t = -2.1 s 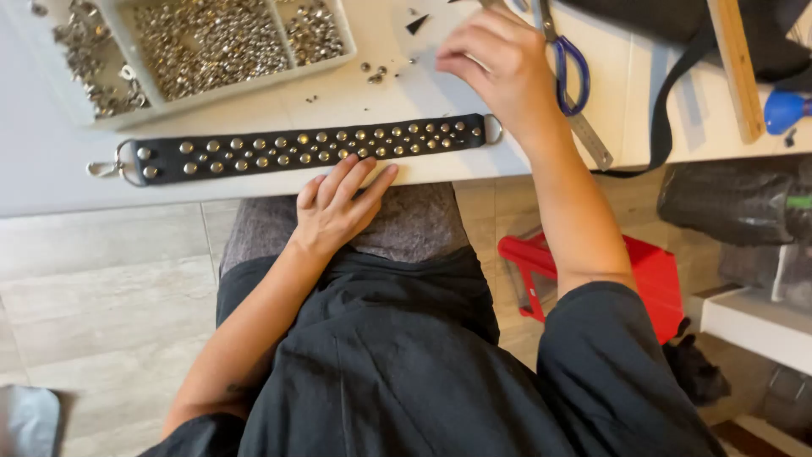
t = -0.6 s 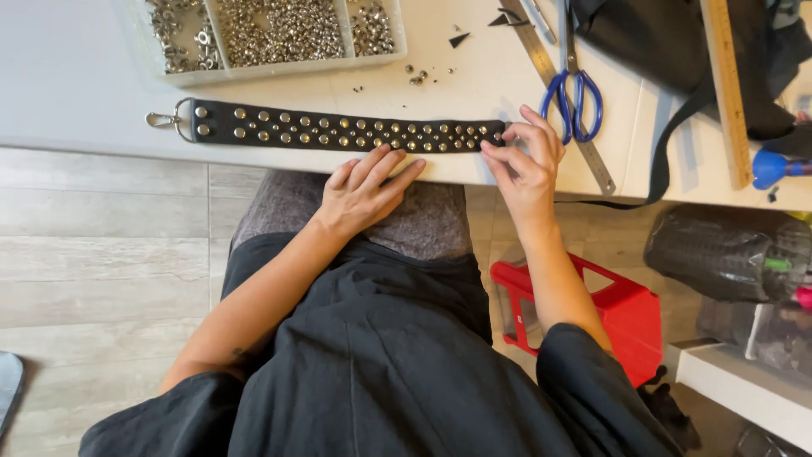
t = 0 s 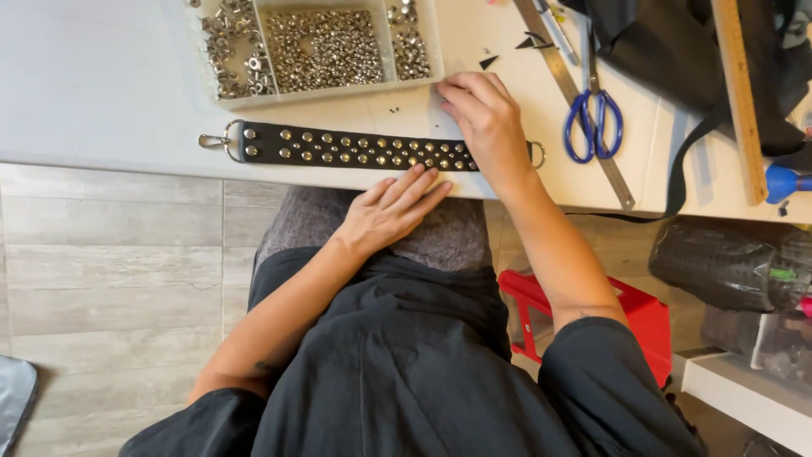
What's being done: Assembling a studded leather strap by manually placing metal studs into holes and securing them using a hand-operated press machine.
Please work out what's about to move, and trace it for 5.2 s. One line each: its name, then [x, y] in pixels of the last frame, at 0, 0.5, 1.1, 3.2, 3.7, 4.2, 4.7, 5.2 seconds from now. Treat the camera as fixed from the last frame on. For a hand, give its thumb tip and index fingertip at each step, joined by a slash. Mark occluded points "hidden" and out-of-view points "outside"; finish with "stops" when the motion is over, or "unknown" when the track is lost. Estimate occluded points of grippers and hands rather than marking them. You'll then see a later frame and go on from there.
clear plastic stud box: [317, 46] [317, 46] [317, 46] [317, 46] outside outside outside outside
left hand: [423, 204]/[449, 182] [413, 199]/[448, 181] [418, 200]/[450, 181] [320, 193]/[356, 185] [271, 101]/[186, 27] [244, 81]/outside [212, 63]/outside [217, 85]/[172, 11]
right hand: [444, 100]/[439, 82] [464, 107]/[449, 95] [474, 31]/[480, 31] unknown

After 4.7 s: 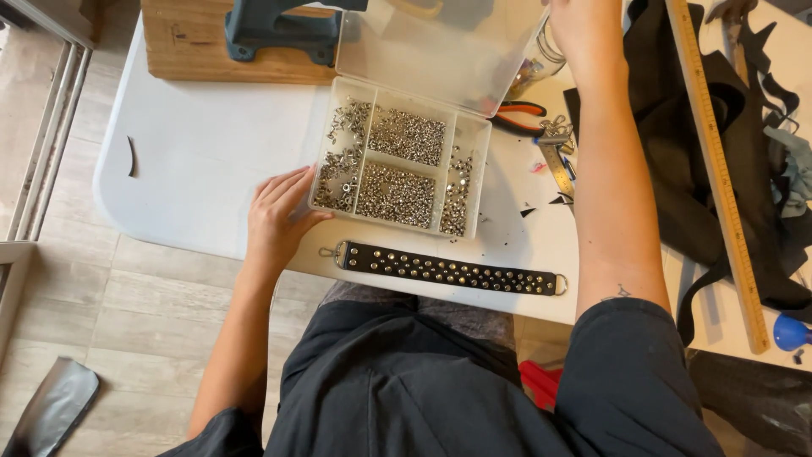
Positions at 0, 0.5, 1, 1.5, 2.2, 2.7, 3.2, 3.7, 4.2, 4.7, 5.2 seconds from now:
clear plastic stud box: [400, 159] [404, 176] [421, 197] [423, 191] [482, 187] outside outside outside stops
glass jar with colorful clips: [533, 57] [533, 57] [533, 57] [533, 57] [533, 57] [533, 57] [533, 57] [521, 61] [595, 17] outside outside
orange and black pliers: [515, 117] [515, 117] [515, 117] [515, 117] [515, 117] [515, 117] [515, 117] [515, 117] [515, 117] [496, 111] [502, 113]
left hand: [336, 214]/[316, 170] [335, 227]/[321, 185] [339, 232]/[339, 195] [360, 213]/[346, 196] [396, 243]/[372, 210] [448, 54]/[448, 20] [433, 18]/outside [439, 18]/[434, 15] [458, 38]/[452, 36] [455, 61]/[454, 49] [438, 71]/[422, 64]
right hand: outside/[561, 5] [573, 8]/[567, 16] [545, 199]/[541, 181] [480, 240]/[504, 214] [567, 258]/[575, 223] [770, 30]/[758, 20] [639, 6]/[645, 13] [534, 79]/[526, 31] [556, 50]/[572, 2] [516, 124]/[515, 101] [453, 20]/[456, 31]

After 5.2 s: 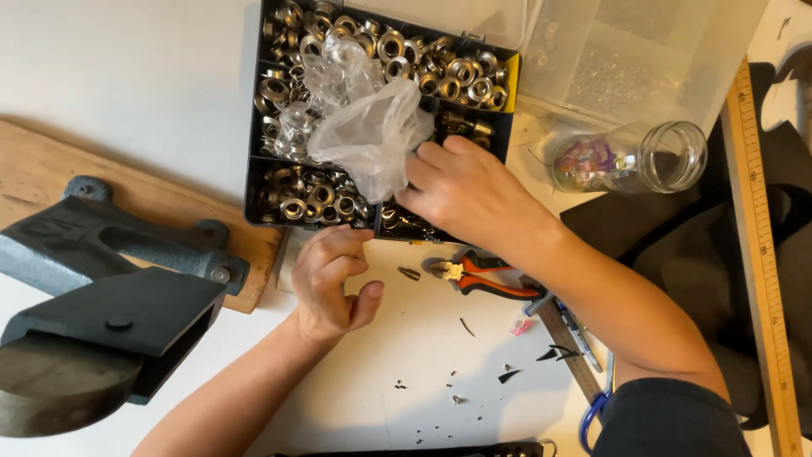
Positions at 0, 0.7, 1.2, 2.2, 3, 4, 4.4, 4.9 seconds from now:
left hand: [381, 288]/[361, 265] [377, 284]/[367, 258] [377, 290]/[367, 261] [373, 286]/[366, 269] [417, 290]/[406, 258] [467, 281]/[435, 227] [446, 275]/[417, 212] [437, 276]/[421, 225]
right hand: [406, 189]/[413, 198] [411, 214]/[408, 196] [457, 212]/[453, 191] [485, 234]/[483, 229] [528, 168]/[507, 157] [487, 242]/[475, 215] [480, 235]/[478, 230] [485, 235]/[460, 215]

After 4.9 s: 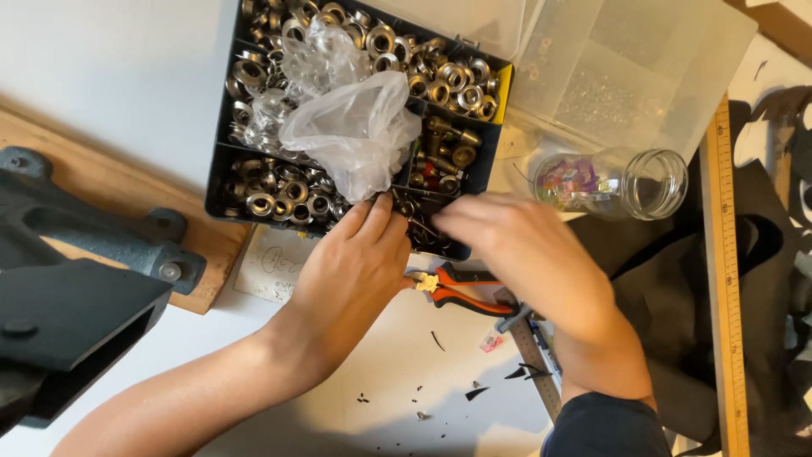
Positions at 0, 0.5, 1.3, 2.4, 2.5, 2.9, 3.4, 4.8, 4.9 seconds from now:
cylindrical metal press die: hidden hidden hidden hidden hidden [448, 241] [450, 273] outside outside
short stemmed metal press die: hidden hidden [490, 175] hidden hidden hidden [516, 196] outside outside
left hand: [409, 285]/[396, 229] [402, 283]/[390, 236] [407, 284]/[387, 240] [402, 285]/[390, 235] [402, 285]/[389, 235] [445, 258]/[440, 194] [446, 302]/[441, 256] outside outside
right hand: [462, 246]/[437, 222] [424, 172]/[428, 163] [452, 199]/[450, 166] [435, 147]/[432, 146] [431, 149]/[439, 148] [443, 245]/[454, 222] [533, 212]/[503, 204] outside outside

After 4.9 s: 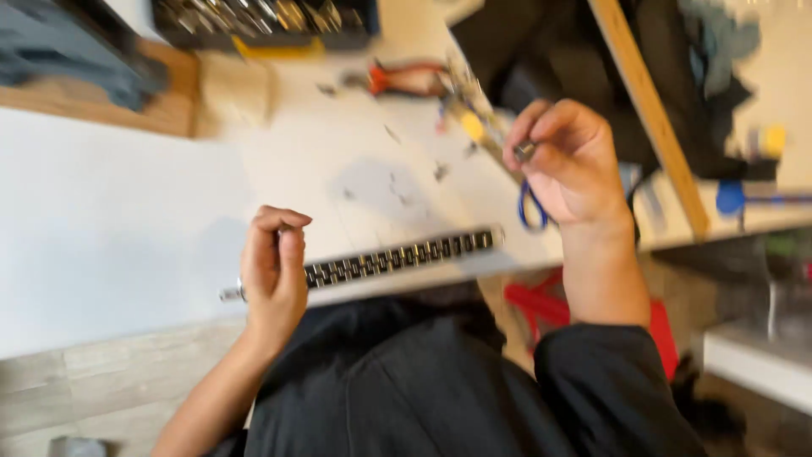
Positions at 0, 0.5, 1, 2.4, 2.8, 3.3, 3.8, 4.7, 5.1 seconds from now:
short stemmed metal press die: [524, 151] [487, 244] [476, 238] [380, 163] stops
left hand: [298, 231]/[313, 224] [434, 324]/[427, 308] [434, 326]/[425, 309] [354, 150]/[357, 135] [346, 141]/[359, 130] [343, 139]/[360, 135] [338, 147]/[358, 138] stops
right hand: [535, 155]/[535, 136] [488, 252]/[497, 238] [476, 245]/[480, 234] outside outside outside outside outside [382, 3]/outside

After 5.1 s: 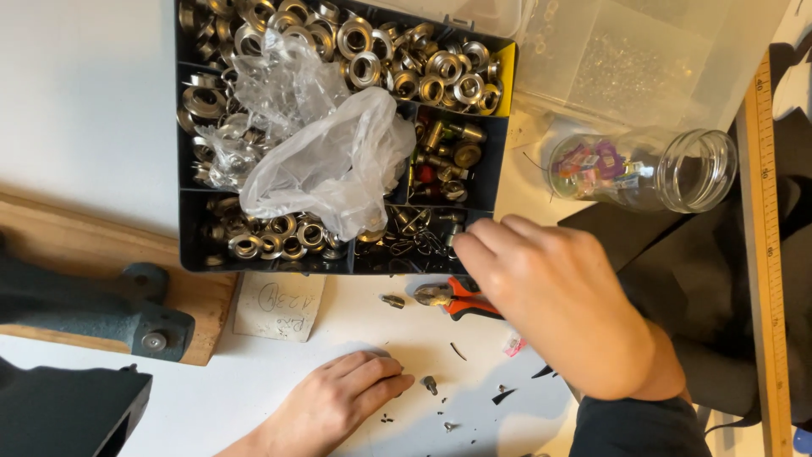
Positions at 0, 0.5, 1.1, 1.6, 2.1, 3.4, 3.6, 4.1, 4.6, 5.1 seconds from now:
cylindrical metal press die: hidden hidden [344, 382] [340, 358] [340, 360] [358, 406] [371, 407] [383, 447] outside outside
short stemmed metal press die: [430, 383] [430, 383] [430, 383] [430, 383] [430, 383] [430, 383] [430, 383] [436, 424] [419, 441] [420, 455]
cylindrical metal press die: [454, 236] [442, 259] [422, 296] [328, 381] [325, 381] outside hidden hidden hidden hidden
left hand: [384, 394]/[409, 377] [385, 394]/[407, 381] [353, 394]/[359, 352] [340, 378]/[342, 344] [341, 380]/[344, 348] [357, 419]/[353, 397] [373, 423]/[374, 395] outside/[390, 441] outside outside
right hand: [493, 262]/[479, 258] [460, 250]/[446, 257] [424, 298]/[411, 274] [326, 390]/[324, 377] [320, 388]/[315, 379] outside outside outside outside outside

